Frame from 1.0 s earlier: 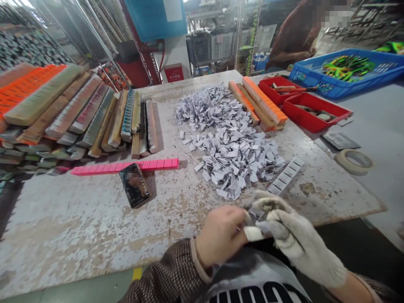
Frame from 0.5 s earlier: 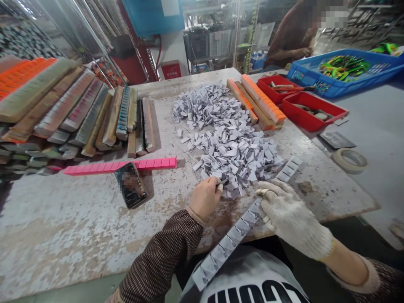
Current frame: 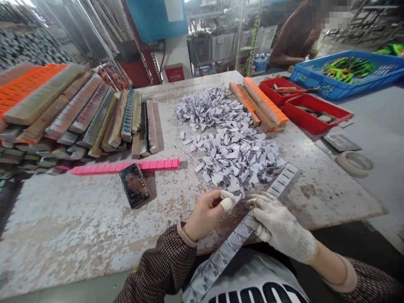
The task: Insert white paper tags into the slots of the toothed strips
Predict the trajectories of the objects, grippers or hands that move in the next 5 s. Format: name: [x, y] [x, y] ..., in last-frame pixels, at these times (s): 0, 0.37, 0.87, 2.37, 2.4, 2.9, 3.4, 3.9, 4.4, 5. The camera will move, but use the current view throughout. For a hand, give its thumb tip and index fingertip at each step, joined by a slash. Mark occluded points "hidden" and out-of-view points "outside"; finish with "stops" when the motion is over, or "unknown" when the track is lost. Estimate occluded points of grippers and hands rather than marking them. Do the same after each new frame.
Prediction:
gray toothed strip: [243, 231] [246, 229] [250, 225] [242, 230] [240, 233] [244, 229] [250, 222] [246, 225] [240, 233] [231, 237]
white paper tag: [235, 199] [245, 213] [271, 249] hidden hidden hidden hidden hidden hidden hidden
white paper tag: hidden hidden hidden [235, 202] [239, 205] [255, 221] [271, 235] [265, 224] hidden hidden
left hand: [236, 202]/[236, 202] [252, 221]/[245, 225] [281, 265]/[248, 266] [241, 207]/[231, 204] [243, 209]/[232, 206] [249, 224]/[235, 235] [271, 237]/[243, 245] [258, 223]/[248, 224] [230, 193]/[235, 190] [246, 205]/[237, 201]
right hand: [253, 216]/[253, 215] [258, 215]/[256, 219] [286, 239]/[276, 221] [256, 216]/[256, 206] [255, 216]/[255, 208] [262, 216]/[263, 226] unknown

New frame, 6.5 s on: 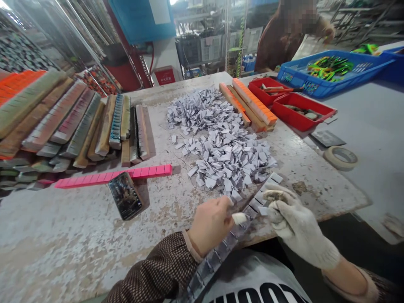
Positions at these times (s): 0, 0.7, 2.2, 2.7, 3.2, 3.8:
white paper tag: hidden hidden [243, 219] [257, 228] hidden hidden
left hand: [237, 216]/[230, 216] [212, 207]/[216, 200] [241, 222]/[229, 233] [261, 233]/[233, 243] [230, 201]/[224, 198] [210, 190]/[209, 183]
right hand: [269, 211]/[269, 218] [259, 203]/[254, 206] [252, 217]/[251, 220] [265, 225]/[263, 218] unknown

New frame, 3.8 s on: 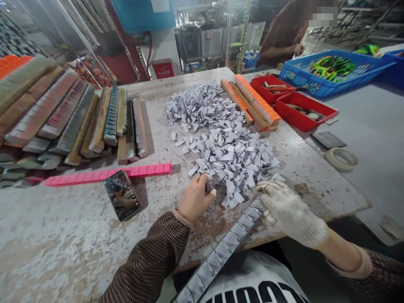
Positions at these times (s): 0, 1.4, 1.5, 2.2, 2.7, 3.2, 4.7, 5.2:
gray toothed strip: [226, 246] [232, 240] [235, 239] [229, 244] [227, 242] [228, 241] [234, 240] [232, 234]
white paper tag: hidden [272, 253] [280, 256] [273, 202] hidden hidden hidden hidden
left hand: [211, 191]/[211, 184] [293, 274]/[250, 271] [301, 281]/[254, 273] [231, 199]/[229, 194] [213, 185]/[215, 183] [220, 188]/[218, 185] [271, 242]/[253, 251] [197, 180]/[195, 176]
right hand: [265, 202]/[261, 202] [271, 227]/[260, 220] [275, 228]/[265, 223] [282, 202]/[270, 192] [272, 193]/[265, 191] [269, 193]/[264, 192] [268, 232]/[257, 214] [289, 186]/[282, 187]

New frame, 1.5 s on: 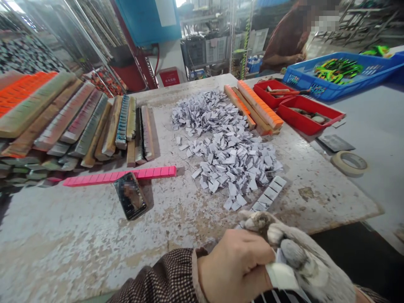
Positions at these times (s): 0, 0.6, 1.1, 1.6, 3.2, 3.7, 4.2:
gray toothed strip: [235, 238] [230, 244] [229, 244] [231, 243] [235, 240] stops
white paper tag: [279, 256] [274, 204] hidden hidden hidden hidden hidden
left hand: [296, 278]/[252, 271] [233, 201]/[231, 196] [216, 187]/[217, 186] [222, 190]/[220, 187] [271, 242]/[254, 251] [200, 182]/[199, 179] [198, 186]/[196, 182]
right hand: [275, 229]/[266, 225] [283, 204]/[271, 194] [274, 196]/[267, 194] [271, 196]/[266, 195] [268, 233]/[257, 215] [291, 189]/[285, 190] [284, 189]/[272, 184]

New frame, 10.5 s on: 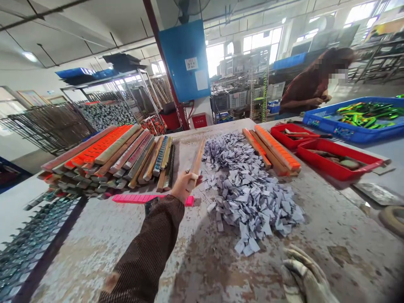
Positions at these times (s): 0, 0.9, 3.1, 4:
black toothed wooden strip: [198, 162] [306, 250] [287, 265] [297, 255]
left hand: [199, 171]/[198, 168] [257, 291]/[256, 272] outside outside/[257, 290]
right hand: [286, 270]/[286, 263] [283, 282]/[274, 263] outside/[263, 286] [275, 300]/[271, 302]

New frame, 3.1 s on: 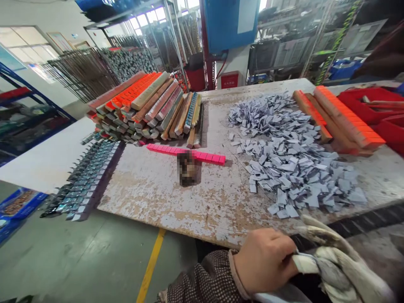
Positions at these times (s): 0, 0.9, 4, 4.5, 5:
black toothed wooden strip: [341, 231] [350, 226] [376, 220] [373, 220] [371, 221]
white paper tag: hidden [301, 251] [331, 256] [320, 248] hidden
left hand: [314, 270]/[287, 266] [282, 266]/[283, 241] [287, 228]/[281, 224] [250, 187]/[252, 186] [260, 192]/[254, 183]
right hand: [312, 257]/[303, 240] [310, 252]/[306, 253] [346, 259]/[339, 257] [330, 248]/[331, 253] [312, 239]/[311, 241]

